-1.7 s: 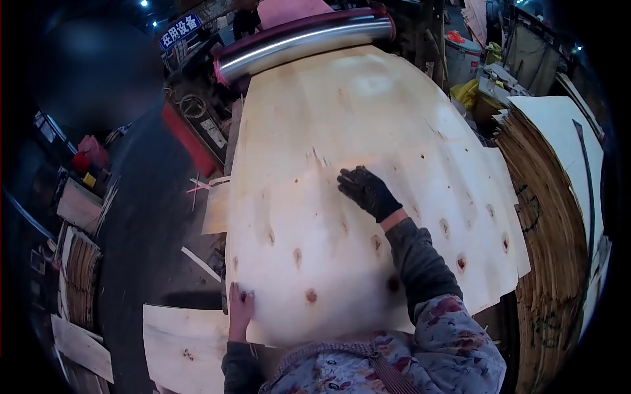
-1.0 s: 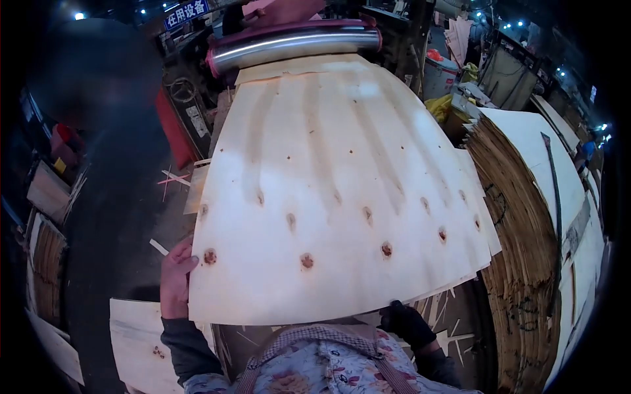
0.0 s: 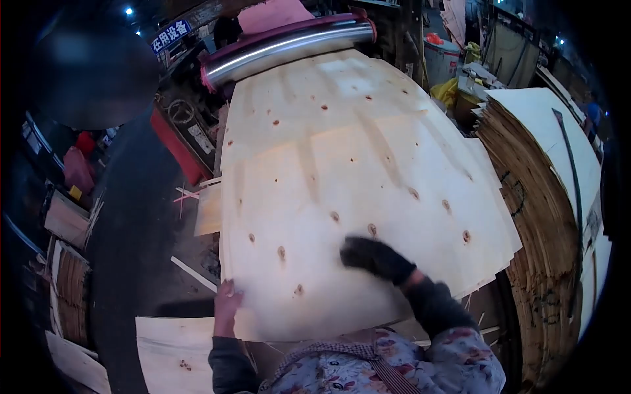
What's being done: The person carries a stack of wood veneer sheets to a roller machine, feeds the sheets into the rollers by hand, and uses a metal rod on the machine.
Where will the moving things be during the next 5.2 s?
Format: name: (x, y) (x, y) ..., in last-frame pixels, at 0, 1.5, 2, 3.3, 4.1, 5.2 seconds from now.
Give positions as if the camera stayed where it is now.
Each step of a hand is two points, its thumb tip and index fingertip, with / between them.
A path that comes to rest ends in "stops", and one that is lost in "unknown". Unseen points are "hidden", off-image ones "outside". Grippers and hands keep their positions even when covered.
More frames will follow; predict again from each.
veneer sheet with knots and streaks: (347, 207) (324, 109) (279, 87) hidden hidden hidden
veneer sheet with small knots: hidden (344, 237) (312, 208) (300, 95) hidden hidden
speckled veneer sheet: hidden hidden hidden (328, 214) (320, 170) (267, 85)
veneer sheet with elongated knots: hidden hidden hidden hidden (341, 313) (325, 208)
left hand: (238, 291)/(229, 280) (241, 284)/(226, 274) (209, 284)/(206, 266) (215, 296)/(214, 278) (209, 285)/(207, 270) (208, 297)/(203, 268)
right hand: (365, 244)/(351, 239) (352, 171)/(345, 171) (387, 319)/(373, 324) (365, 288)/(351, 285) (399, 277)/(398, 270) (402, 323)/(389, 329)

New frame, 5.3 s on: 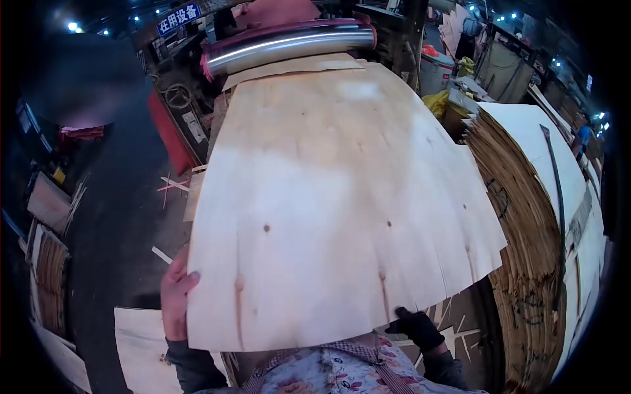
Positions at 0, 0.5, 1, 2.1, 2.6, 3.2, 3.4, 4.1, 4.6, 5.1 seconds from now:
veneer sheet with elongated knots: (330, 187) (344, 138) (323, 89) hidden hidden hidden hidden hidden hidden hidden
veneer sheet with orange stains: hidden (335, 277) (341, 194) (359, 128) (303, 60) (303, 60) (303, 60) hidden hidden hidden
veneer sheet with cracks: hidden hidden hidden (349, 270) (348, 196) (337, 181) (344, 165) (340, 102) (305, 72) hidden
veneer sheet with oval knots: hidden hidden hidden hidden hidden hidden hidden (345, 226) (331, 179) (342, 156)
left hand: (202, 277)/(198, 246) (224, 265)/(217, 253) (234, 276)/(227, 262) (227, 263)/(212, 250) (254, 275)/(242, 257) (229, 268)/(225, 239) (227, 263)/(225, 238) (228, 277)/(218, 265) (203, 277)/(200, 252) (210, 264)/(210, 246)
right hand: (401, 311)/(391, 318) (381, 216)/(374, 217) (356, 201)/(344, 198) (387, 207)/(384, 213) (362, 208)/(350, 203) (410, 301)/(401, 314) (397, 307)/(399, 301) (361, 166)/(352, 164) (394, 309)/(383, 314) (410, 283)/(408, 288)

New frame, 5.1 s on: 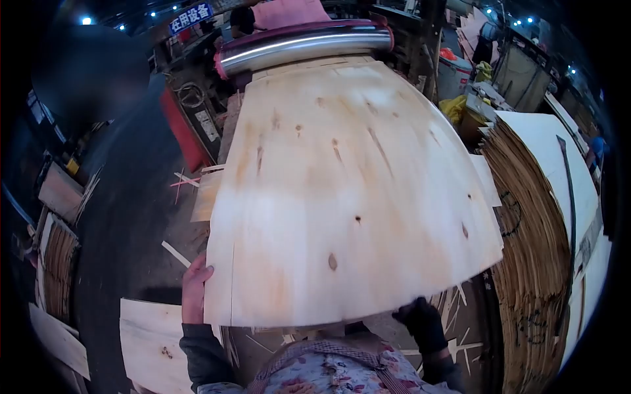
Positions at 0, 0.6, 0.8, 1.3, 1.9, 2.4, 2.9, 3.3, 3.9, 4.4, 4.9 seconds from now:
veneer sheet with oval knots: (345, 177) (357, 112) (312, 89) (312, 89) hidden hidden hidden hidden hidden hidden hidden
veneer sheet with tan bands: hidden (377, 199) (377, 199) (343, 187) (350, 175) (358, 172) (352, 168) stops
long dark metal rod: (572, 202) (572, 202) (572, 202) (572, 202) (572, 202) (572, 202) (572, 202) (585, 225) (579, 216) (553, 215) (403, 105)
left hand: (211, 270)/(213, 253) (266, 281)/(251, 267) (264, 279)/(247, 268) (282, 284)/(274, 264) (244, 263)/(240, 250) (253, 275)/(245, 263) (276, 266)/(265, 255) (357, 266)/(347, 254) (562, 255)/(557, 250) (452, 338)/(448, 317) (369, 312)/(350, 295)
right hand: (413, 302)/(410, 308) (378, 171)/(370, 169) (371, 199)/(362, 195) (386, 302)/(374, 303) (402, 287)/(390, 298) (380, 313)/(377, 300) (481, 289)/(471, 284) (566, 291)/(569, 292) (565, 215)/(559, 213) (526, 229)/(525, 225) (387, 127)/(376, 127)

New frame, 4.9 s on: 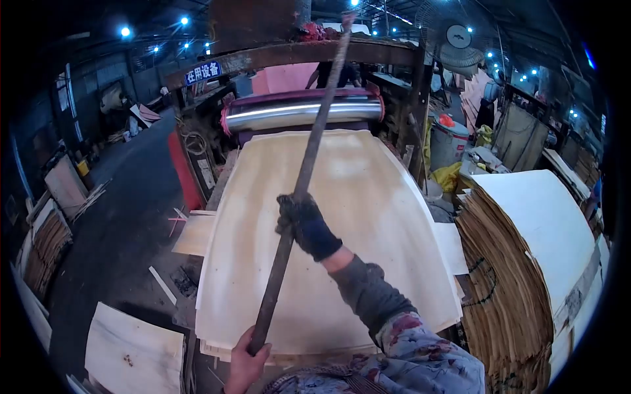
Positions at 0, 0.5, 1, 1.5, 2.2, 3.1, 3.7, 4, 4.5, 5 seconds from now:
long dark metal rod: (304, 182) (273, 137) (292, 141) (285, 80) (303, 119) (325, 155) (318, 154) (314, 149) stops
left hand: (268, 345)/(256, 328) (258, 230)/(260, 219) (288, 226)/(281, 212) (276, 123)/(276, 120) (287, 220)/(276, 200) (326, 268)/(309, 253) (327, 270)/(315, 260) (331, 272)/(309, 264) (375, 310)/(354, 307) (400, 313)/(385, 311)
right hand: (288, 200)/(283, 199) (270, 113)/(270, 120) (286, 128)/(284, 131) (309, 140)/(302, 139) (371, 237)/(367, 233) (377, 293)/(373, 289) (434, 284)/(425, 282) (457, 280)/(448, 277) (449, 276)/(443, 282) (443, 278)/(441, 283)

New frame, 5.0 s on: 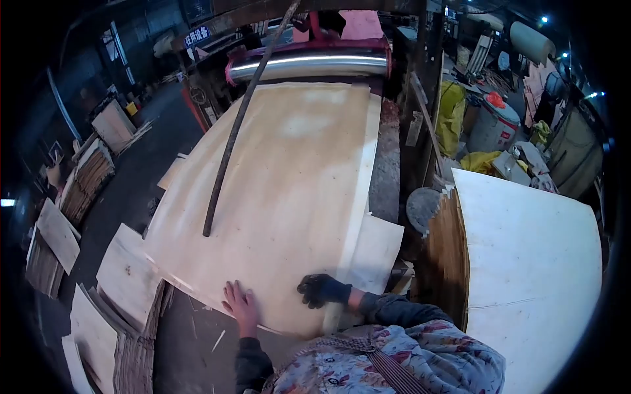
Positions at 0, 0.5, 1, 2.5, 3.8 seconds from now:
long dark metal rod: (241, 113) (241, 113) (241, 113) (278, 117) (316, 36)
left hand: (249, 293)/(235, 283) (249, 295)/(234, 285) (235, 283)/(222, 275) (284, 241)/(278, 241) (332, 75)/(326, 77)
right hand: (302, 288)/(301, 292) (300, 298)/(300, 296) (304, 293)/(304, 294) (286, 137)/(283, 133) (318, 32)/(318, 36)

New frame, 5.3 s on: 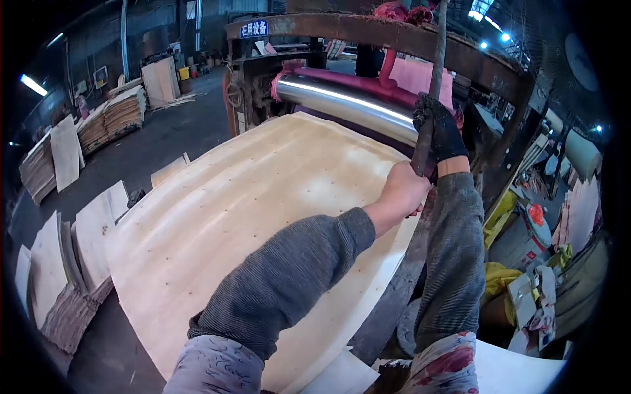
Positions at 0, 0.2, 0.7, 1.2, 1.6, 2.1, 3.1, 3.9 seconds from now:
long dark metal rod: (435, 87) (435, 84) (431, 87) (422, 98) (416, 95) (438, 102) (308, 150) outside
left hand: (428, 181)/(422, 184) (428, 181)/(421, 184) (412, 204)/(404, 204) (405, 216)/(395, 213) (393, 194)/(384, 194) (434, 194)/(426, 195) (278, 325)/(276, 319) outside
right hand: (431, 102)/(423, 101) (430, 96)/(422, 96) (416, 106)/(412, 102) (407, 116)/(405, 111) (405, 96)/(400, 98) (428, 105)/(425, 103) (277, 212)/(280, 204) unknown

